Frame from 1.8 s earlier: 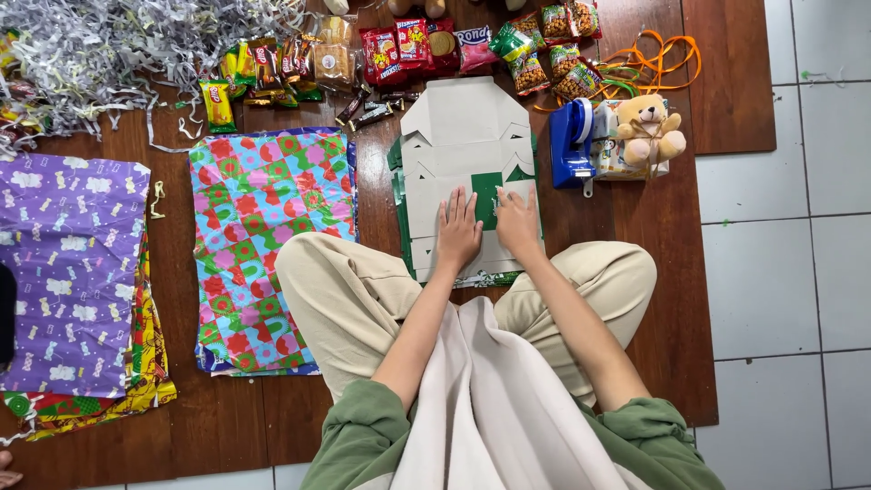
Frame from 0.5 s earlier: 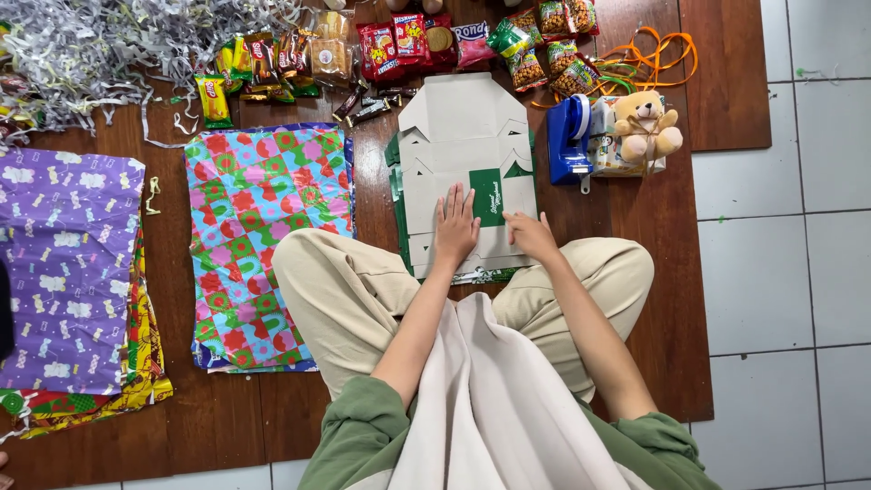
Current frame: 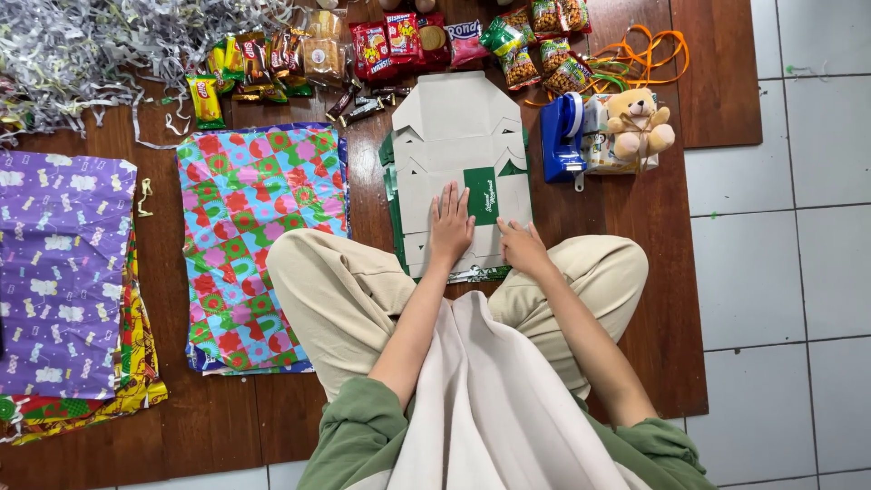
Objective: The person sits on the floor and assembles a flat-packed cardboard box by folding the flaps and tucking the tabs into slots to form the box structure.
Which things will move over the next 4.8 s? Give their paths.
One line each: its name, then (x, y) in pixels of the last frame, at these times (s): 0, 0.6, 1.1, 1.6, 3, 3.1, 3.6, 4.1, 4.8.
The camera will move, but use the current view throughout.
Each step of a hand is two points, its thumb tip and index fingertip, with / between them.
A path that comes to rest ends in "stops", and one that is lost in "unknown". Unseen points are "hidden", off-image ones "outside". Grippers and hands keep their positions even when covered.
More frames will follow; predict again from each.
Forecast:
left hand: (474, 216)/(467, 188) (476, 214)/(464, 186) (446, 213)/(444, 201) (420, 217)/(406, 202) (462, 228)/(448, 202) (458, 227)/(445, 201) (437, 173)/(417, 140) stops
right hand: (508, 249)/(505, 261) (473, 237)/(500, 182) (506, 191)/(509, 183) (508, 200)/(526, 175) (461, 225)/(459, 191) (459, 227)/(460, 192) (457, 223)/(461, 186) (437, 201)/(442, 194) (439, 181)/(451, 181)

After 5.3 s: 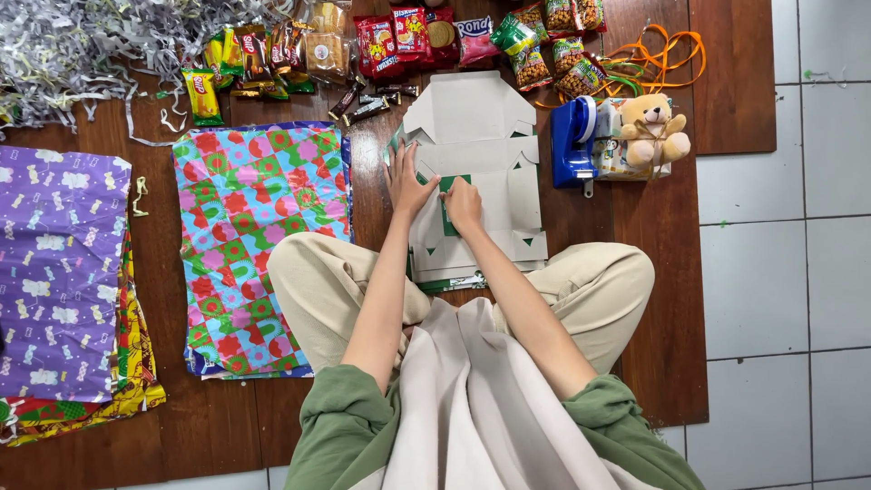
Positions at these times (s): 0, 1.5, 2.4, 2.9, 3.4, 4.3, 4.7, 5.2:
right hand: (440, 196)/(451, 198) (443, 218)/(452, 221) (445, 237)/(449, 226) (457, 219)/(442, 184) (457, 232)/(441, 197) (454, 237)/(441, 211) (451, 251)/(441, 227) (459, 260)/(445, 236)

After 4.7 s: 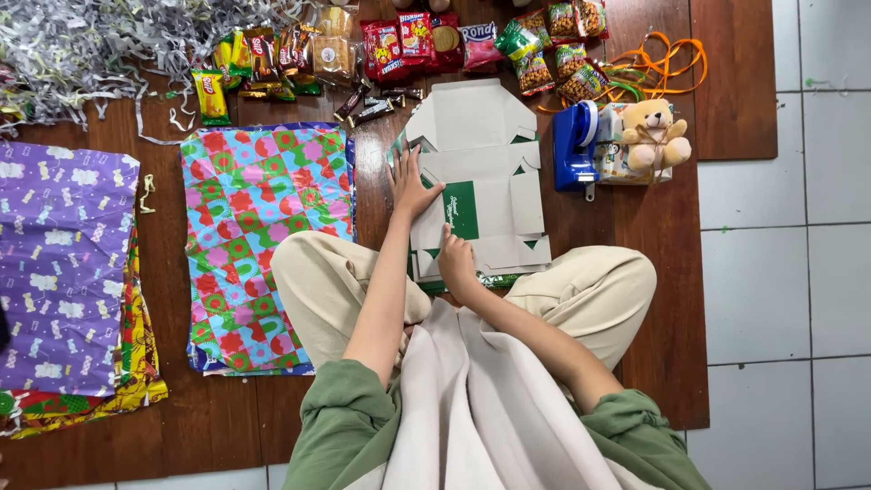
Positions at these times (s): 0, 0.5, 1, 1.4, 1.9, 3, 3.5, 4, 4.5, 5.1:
left hand: (446, 183)/(420, 145) (445, 183)/(420, 145) (444, 184)/(420, 145) (444, 184)/(419, 146) (445, 184)/(421, 145) (446, 210)/(450, 189) (444, 239)/(442, 191) (473, 240)/(479, 216) (482, 218)/(474, 192) (483, 231)/(480, 206)
right hand: (455, 248)/(446, 224) (463, 258)/(449, 234) (460, 270)/(449, 247) (461, 253)/(447, 233) (463, 218)/(445, 192) (466, 255)/(450, 231) (468, 241)/(450, 221) (472, 213)/(464, 199) (491, 198)/(495, 175) (517, 186)/(542, 163)

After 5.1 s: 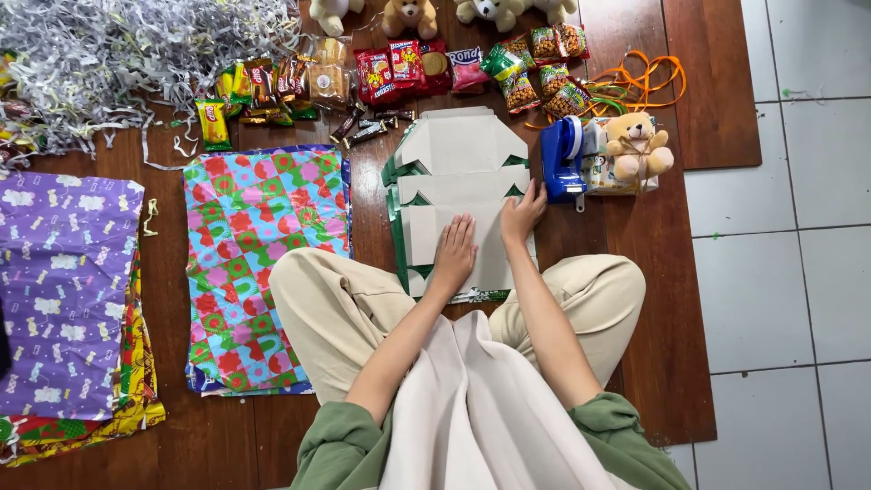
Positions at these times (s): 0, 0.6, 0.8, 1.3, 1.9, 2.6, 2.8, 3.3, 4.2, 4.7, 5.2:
left hand: (478, 243)/(474, 218) (473, 239)/(475, 217) (476, 217)/(472, 194) (480, 217)/(479, 189) (480, 217)/(478, 188) (479, 218)/(477, 188) (480, 218)/(479, 188) (480, 216)/(480, 187) (480, 215)/(478, 186) (477, 215)/(476, 186) (470, 212)/(476, 187)
right hand: (511, 200)/(533, 177) (491, 208)/(504, 176) (494, 214)/(492, 179) (500, 205)/(499, 173) (503, 194)/(499, 179) (507, 209)/(499, 197) (499, 225)/(498, 199) (507, 228)/(498, 200) (502, 196)/(499, 175) (503, 211)/(497, 186) (499, 211)/(494, 199)

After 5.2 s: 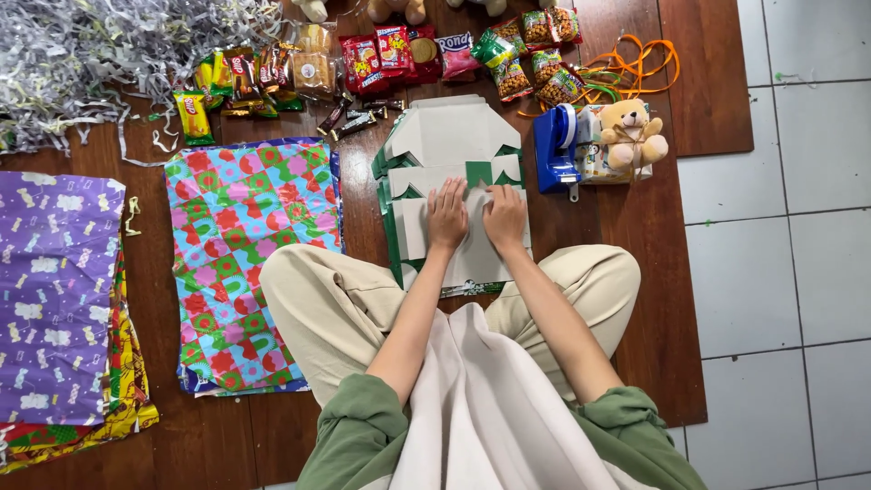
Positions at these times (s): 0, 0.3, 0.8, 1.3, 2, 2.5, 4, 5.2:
left hand: (462, 204)/(467, 178) (432, 201)/(412, 182) (438, 199)/(421, 178) (419, 187)/(403, 173) (405, 194)/(398, 171) (434, 196)/(402, 170) (434, 204)/(429, 199) (426, 178)/(420, 172)
right hand: (491, 202)/(486, 190) (449, 217)/(447, 194) (462, 201)/(484, 179) (463, 200)/(484, 178) (462, 200)/(482, 178) (461, 201)/(481, 179) (439, 211)/(442, 181) (439, 209)/(441, 181)

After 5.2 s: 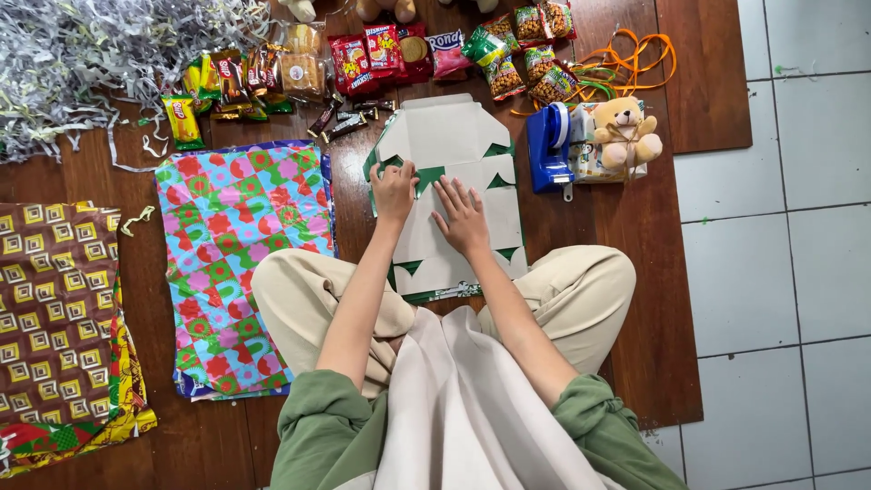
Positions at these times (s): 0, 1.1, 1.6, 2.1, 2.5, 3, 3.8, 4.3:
left hand: (418, 178)/(411, 173) (416, 195)/(412, 180) (414, 198)/(412, 175) (417, 201)/(414, 167) (436, 212)/(419, 189) (442, 203)/(417, 184) (431, 191)/(416, 173) (427, 194)/(416, 168)

